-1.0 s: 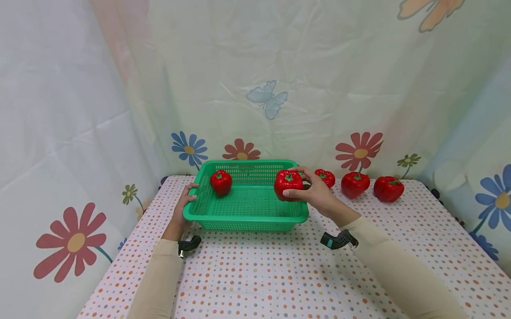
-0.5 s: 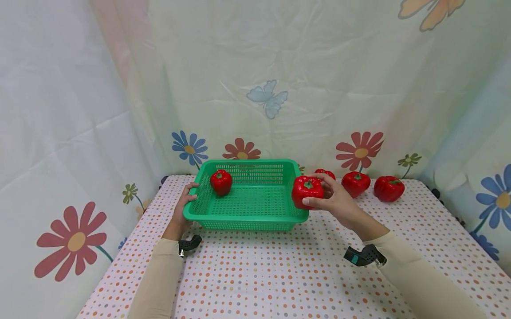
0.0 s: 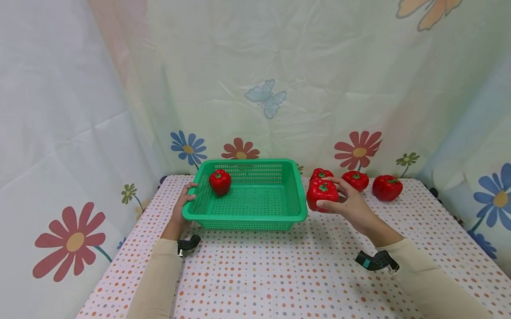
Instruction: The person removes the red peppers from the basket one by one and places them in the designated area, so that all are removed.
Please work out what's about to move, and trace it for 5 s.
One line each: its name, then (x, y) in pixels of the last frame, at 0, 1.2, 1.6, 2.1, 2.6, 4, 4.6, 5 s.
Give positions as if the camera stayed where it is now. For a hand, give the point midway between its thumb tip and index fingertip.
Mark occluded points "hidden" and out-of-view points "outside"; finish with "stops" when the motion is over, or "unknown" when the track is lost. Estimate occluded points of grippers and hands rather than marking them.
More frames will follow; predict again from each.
red bell pepper: (322, 195) (322, 206) stops
right hand: (334, 190) (333, 200) (335, 196) (294, 186) (244, 171) (232, 176) stops

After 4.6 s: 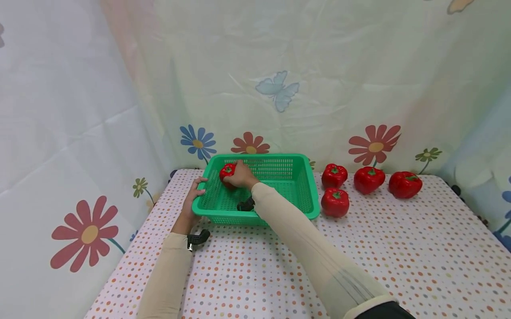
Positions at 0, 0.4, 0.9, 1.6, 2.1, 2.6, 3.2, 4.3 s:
red bell pepper: (229, 176) (229, 176) (235, 175) (253, 168) (260, 167) (282, 182) (326, 205) (375, 201)
right hand: (241, 171) (241, 170) (245, 168) (264, 161) (273, 159) (297, 175) (341, 198) (392, 194)

